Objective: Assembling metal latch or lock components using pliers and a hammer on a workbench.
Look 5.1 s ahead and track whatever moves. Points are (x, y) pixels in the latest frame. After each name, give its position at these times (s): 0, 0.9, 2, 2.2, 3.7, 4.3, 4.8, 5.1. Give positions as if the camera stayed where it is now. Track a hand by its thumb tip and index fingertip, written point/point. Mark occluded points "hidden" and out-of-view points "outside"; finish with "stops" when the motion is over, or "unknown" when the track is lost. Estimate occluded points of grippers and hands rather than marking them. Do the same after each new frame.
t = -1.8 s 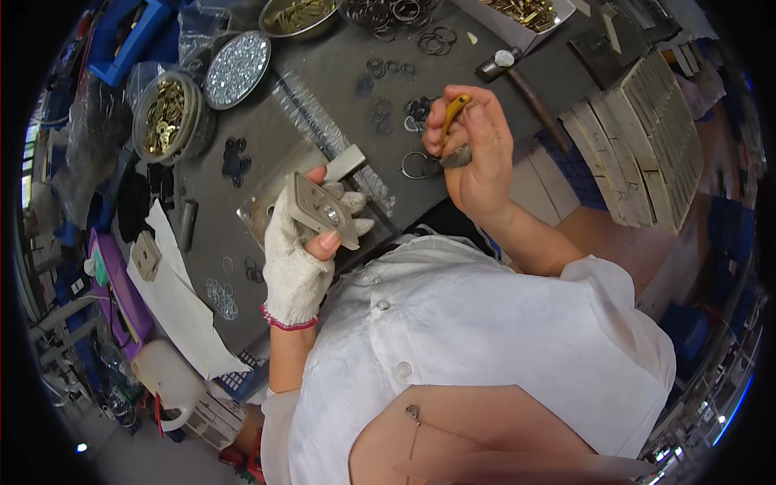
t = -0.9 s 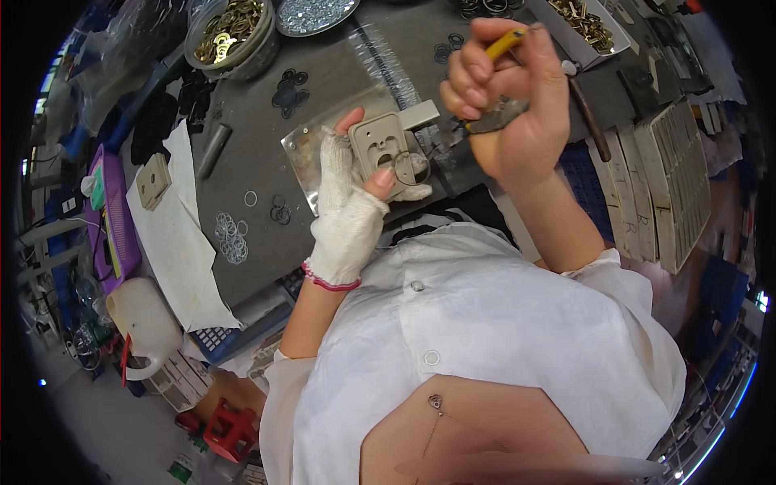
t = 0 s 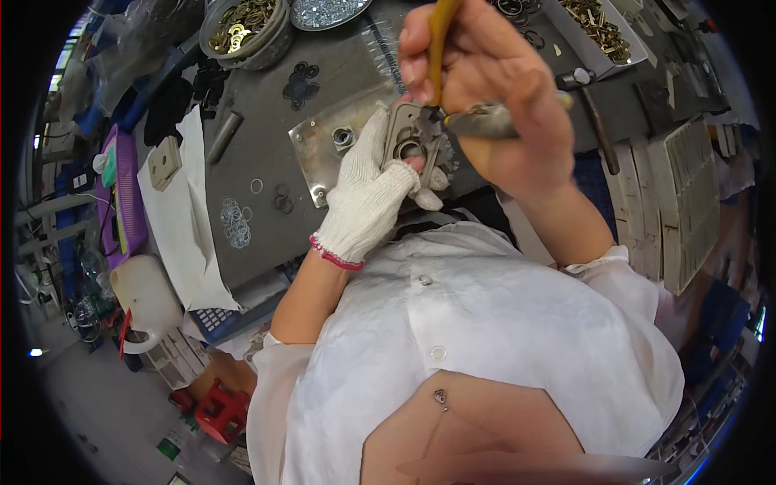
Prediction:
metal latch housing with lever handle: (412, 138) (345, 150) (359, 136) stops
yellow-handled pliers: (453, 97) (405, 126) (454, 89) (330, 9) (456, 69) (444, 83) (409, 93) (371, 120)
dark coil spring ring: (411, 152) (348, 154) (360, 140) (358, 144) (354, 136) hidden hidden hidden
silver washer: (256, 186) (256, 186) (256, 186) (256, 186) hidden (355, 139) (352, 141) (348, 138)
brass cam plate: hidden hidden hidden hidden (420, 96) (398, 107) (377, 120) (358, 132)
left hand: (427, 169)/(416, 110) (350, 162)/(340, 138) (369, 166)/(351, 122) (351, 171)/(324, 124) (292, 167)/(292, 160) (349, 133)/(338, 129) (339, 140)/(327, 135) (358, 169)/(339, 147)
right hand: (508, 32)/outside (378, 140)/(366, 108) (432, 107)/(423, 84) (325, 41)/(318, 29) (427, 95)/(399, 79) (411, 115)/(404, 103) (388, 118)/(394, 111) (369, 141)/(365, 128)

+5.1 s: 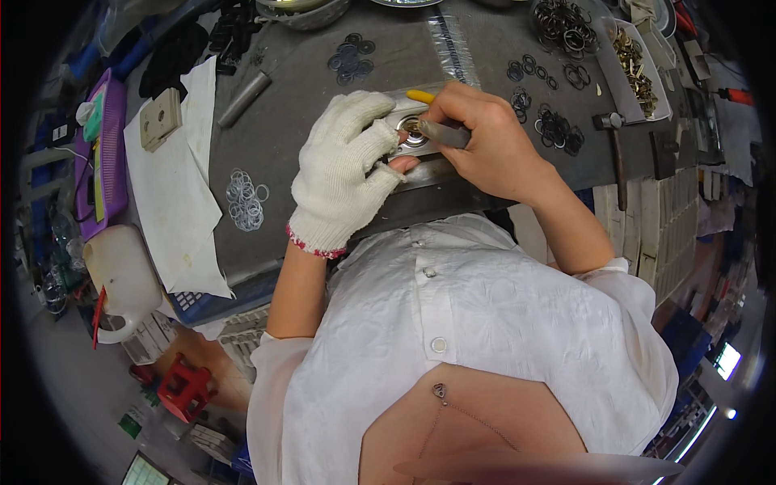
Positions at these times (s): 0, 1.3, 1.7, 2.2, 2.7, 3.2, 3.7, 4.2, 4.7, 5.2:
yellow-handled pliers: (436, 118) (455, 138) (453, 147) (504, 89) (474, 71) (444, 83) (511, 123) (548, 93) (456, 88) (621, 133)
black retaining ring: hidden hidden hidden hidden hidden hidden hidden (526, 125) (415, 131) hidden
left hand: (410, 165)/(396, 137) (404, 144)/(395, 117) (410, 148)/(404, 119) (409, 149)/(405, 120) (402, 144)/(396, 115) (415, 136)/(410, 104) (412, 142)/(421, 100) (411, 144)/(416, 107) (411, 140)/(415, 108) (248, 105)/(231, 94)
right hand: (428, 138)/(430, 124) (431, 156)/(423, 136) (435, 166)/(422, 138) (462, 155)/outside (523, 20)/outside (418, 68)/(389, 42) (484, 134)/(488, 98) (515, 74)/(502, 33) (424, 72)/(418, 45) (608, 126)/(621, 115)

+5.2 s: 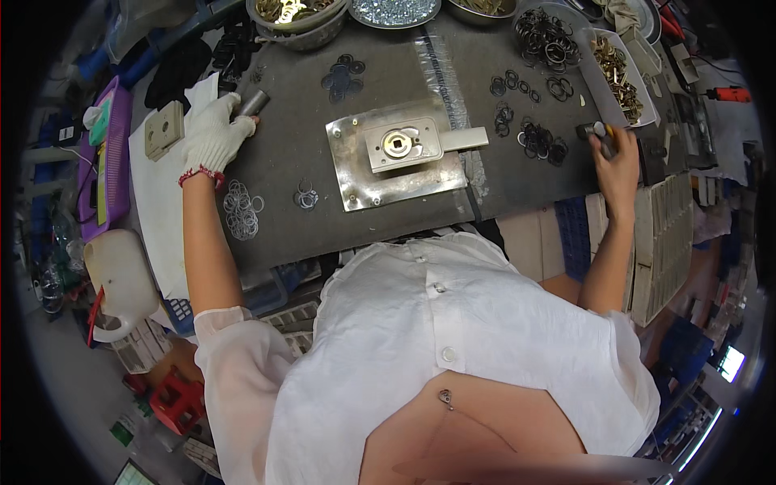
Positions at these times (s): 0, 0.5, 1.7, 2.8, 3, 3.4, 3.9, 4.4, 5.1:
yellow-handled pliers: (607, 142) (594, 141) (524, 150) (629, 150) (585, 136) (509, 155) (541, 183) (365, 173) (336, 179)
wooden-handled hammer: (604, 150) (577, 128) (483, 96) (595, 156) stops
steel cylindrical punch: (249, 109) (381, 113) (389, 121) (230, 135) stops
left hand: (248, 121)/(233, 109) (379, 137)/(373, 72) (389, 148)/(387, 92) (243, 195)/(234, 181) (247, 227)/(238, 220) (299, 197)/(289, 186) (279, 181)/(270, 167) (308, 239)/(293, 226) (350, 255)/(328, 233)
right hand: (594, 136)/(607, 124) (577, 145)/(585, 116) (493, 122)/(472, 69) (613, 133)/(626, 115) (601, 131)/(583, 81) (574, 157)/(499, 64) (592, 181)/(535, 93) (429, 76)/(330, 72) (371, 133)/(319, 100)

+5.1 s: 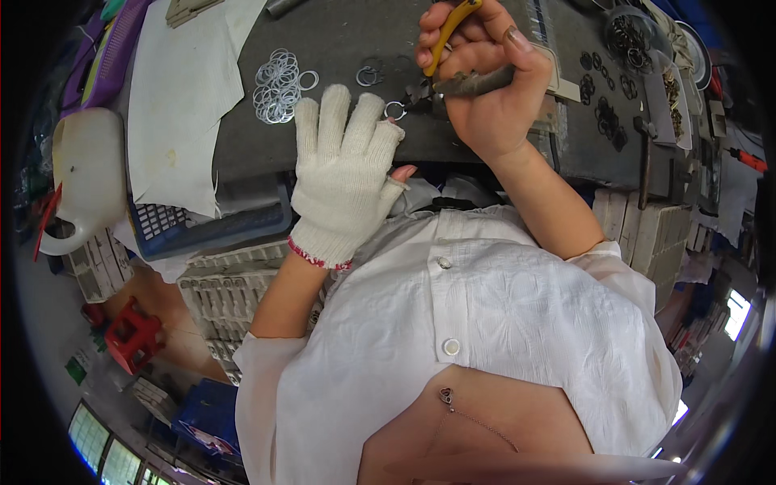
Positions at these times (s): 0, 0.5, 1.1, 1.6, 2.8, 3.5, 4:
metal latch housing with lever handle: (546, 70) (546, 70) (546, 70) (546, 70) (546, 70) (546, 70) (531, 61)
yellow-handled pliers: (445, 69) (449, 75) (447, 74) (450, 71) (399, 69) (628, 64) (596, 10)
silver circlip: (394, 110) (394, 112) (395, 112) (395, 109) (392, 113) (568, 62) (560, 50)
left hand: (405, 175)/(393, 139) (399, 175)/(391, 135) (396, 175)/(389, 130) (394, 173)/(391, 129) (384, 177)/(387, 133) (416, 50)/(387, 23) (499, 63)/(485, 36)
right hand: (524, 32)/outside (534, 46)/outside (532, 46)/outside (522, 55)/outside (411, 85)/outside (662, 70)/outside (629, 74)/outside

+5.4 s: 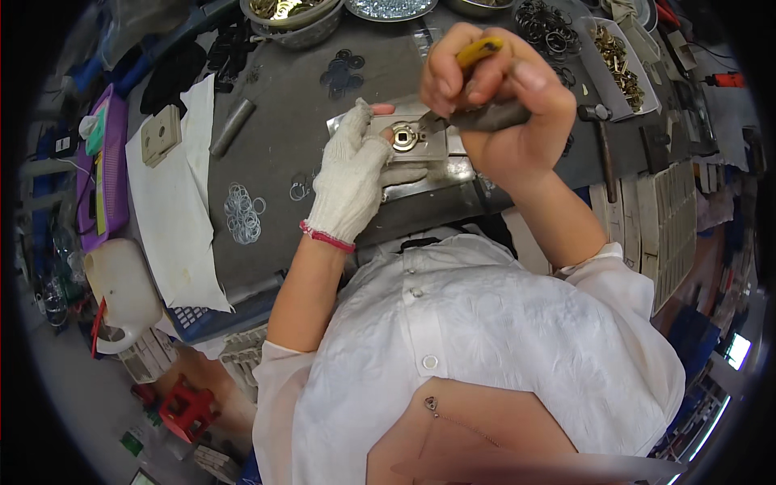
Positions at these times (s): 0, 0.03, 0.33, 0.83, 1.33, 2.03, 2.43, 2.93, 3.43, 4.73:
metal latch housing with lever handle: (411, 136) (412, 135) (412, 138) (414, 141) (416, 145) (386, 147) (347, 126) (408, 214) (355, 171) (547, 180)
yellow-handled pliers: (470, 103) (461, 104) (489, 95) (466, 84) (442, 82) (501, 86) (466, 125) (476, 89) (491, 69) (633, 197)
brass cam plate: (403, 136) (404, 135) (405, 137) (403, 139) (404, 143) (371, 156) (360, 167) (344, 182) (328, 198) hidden
left hand: (389, 139)/(394, 112) (389, 139)/(393, 112) (400, 148)/(376, 108) (432, 181)/(399, 123) (437, 179)/(406, 133) (421, 172)/(375, 120) (390, 114)/(330, 96) (424, 235)/(409, 186) (383, 203)/(333, 151) (503, 193)/(534, 153)
right hand: (506, 66)/(473, 100) (518, 66)/(482, 101) (565, 74)/(513, 76) (540, 55)/(469, 49) (504, 27)/(405, 14) (464, 93)/(467, 104) (438, 134)/(446, 138) (453, 87)/(448, 108) (455, 73)/(449, 90) (669, 179)/(652, 140)

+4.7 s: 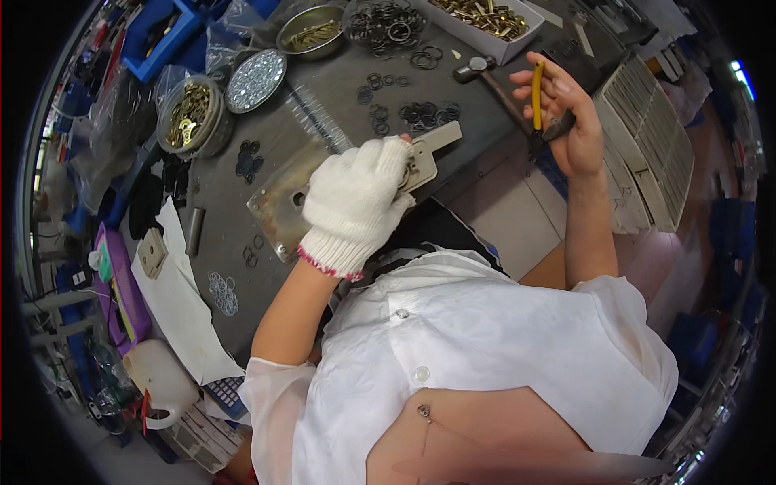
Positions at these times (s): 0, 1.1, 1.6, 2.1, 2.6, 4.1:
metal latch housing with lever handle: (410, 166) (415, 187) (415, 184) (411, 189) (245, 204) (245, 246)
yellow-handled pliers: (542, 124) (467, 156) (445, 209) (500, 125) (353, 193) (268, 165)
brass cam plate: hidden (405, 186) (403, 187) (400, 192) hidden (237, 259)
left hand: (399, 196)/(401, 147) (421, 213)/(420, 167) (425, 209)/(425, 175) (416, 215)/(414, 160) (282, 188)/(241, 181) (259, 270)/(218, 248)
right hand: (565, 79)/(530, 53) (496, 156)/(443, 143) (479, 247)/(462, 269) (473, 139)/(477, 132) (322, 203)/(341, 200) (242, 174)/(274, 178)

